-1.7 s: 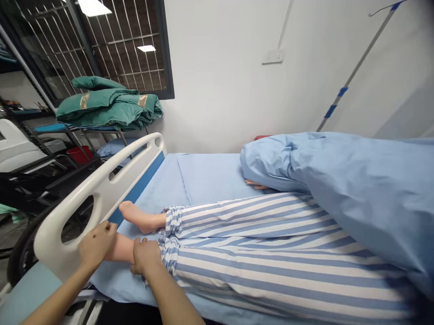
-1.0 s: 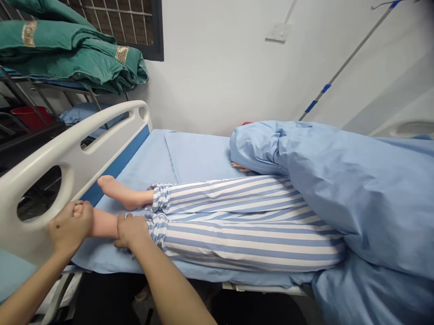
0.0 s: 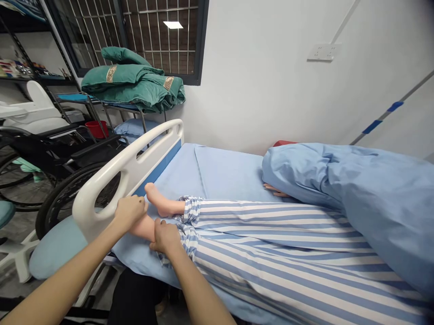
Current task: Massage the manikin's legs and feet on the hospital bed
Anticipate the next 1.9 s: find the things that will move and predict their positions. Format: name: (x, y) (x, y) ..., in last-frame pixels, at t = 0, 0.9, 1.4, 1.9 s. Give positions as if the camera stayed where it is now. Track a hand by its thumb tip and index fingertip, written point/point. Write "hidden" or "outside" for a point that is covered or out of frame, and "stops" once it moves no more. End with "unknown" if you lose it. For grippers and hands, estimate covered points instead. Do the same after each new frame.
left hand: (144, 202)/(139, 206) (141, 203)/(140, 205) (152, 214)/(147, 216) (160, 201)/(158, 199)
right hand: (151, 247)/(157, 226) (150, 248)/(156, 226) (147, 247)/(154, 230) (158, 211)/(161, 198)

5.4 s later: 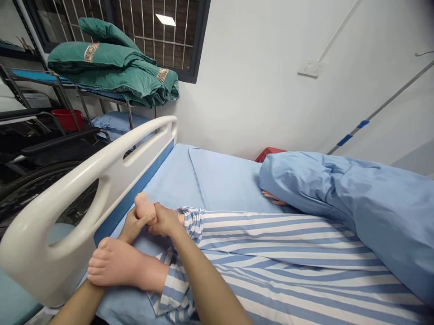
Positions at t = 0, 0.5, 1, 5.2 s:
manikin's right foot: (145, 209) (145, 209) (145, 208) (152, 217)

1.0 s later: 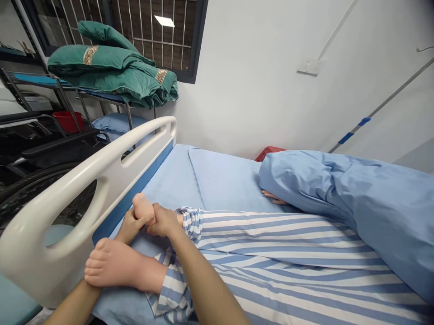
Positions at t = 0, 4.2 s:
manikin's right foot: (143, 209) (151, 217)
left hand: (153, 214)/(148, 216) (121, 259)/(119, 251)

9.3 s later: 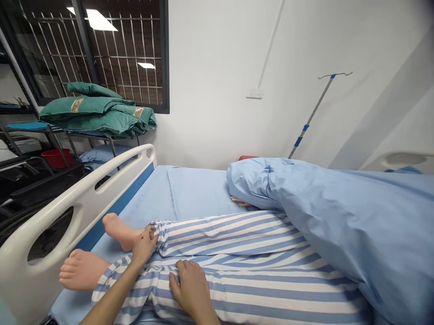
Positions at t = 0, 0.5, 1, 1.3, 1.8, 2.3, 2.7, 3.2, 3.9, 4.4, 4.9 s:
left hand: (154, 233)/(153, 228) (135, 231)/(135, 229) (154, 223)/(154, 225) (154, 224)/(154, 227) (153, 225)/(154, 227) (153, 227)/(155, 224) (149, 205)/(150, 216) (154, 214)/(157, 222) (161, 211)/(159, 221) (167, 211)/(168, 220) (170, 213)/(169, 222)
right hand: (174, 273)/(176, 271) (174, 273)/(176, 271) (175, 273)/(175, 271) (176, 270)/(174, 267) (149, 224)/(151, 229) (150, 216)/(154, 224) (156, 209)/(158, 218) (156, 209)/(158, 219) (163, 208)/(165, 217) (170, 205)/(171, 214) (173, 206)/(172, 215)

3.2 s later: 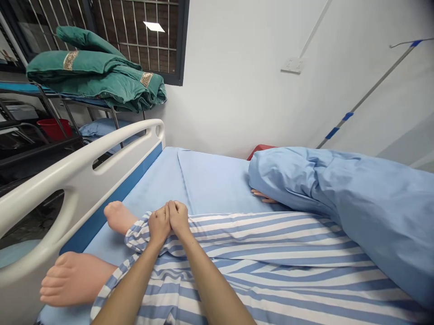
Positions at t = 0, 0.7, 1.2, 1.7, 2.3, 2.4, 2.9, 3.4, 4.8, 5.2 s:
left hand: (168, 206)/(171, 215) (177, 203)/(175, 215) (184, 204)/(185, 214) (187, 206)/(186, 217) (191, 204)/(186, 215) (196, 198)/(193, 209) (199, 201)/(200, 213) (202, 204)/(202, 215) (217, 202)/(218, 211) (227, 197)/(228, 207)
right hand: (172, 201)/(173, 213) (181, 199)/(183, 212) (189, 197)/(190, 208) (193, 199)/(191, 210) (198, 200)/(198, 212) (201, 198)/(200, 210) (205, 198)/(205, 209) (208, 200)/(206, 211) (226, 198)/(224, 209) (234, 196)/(233, 206)

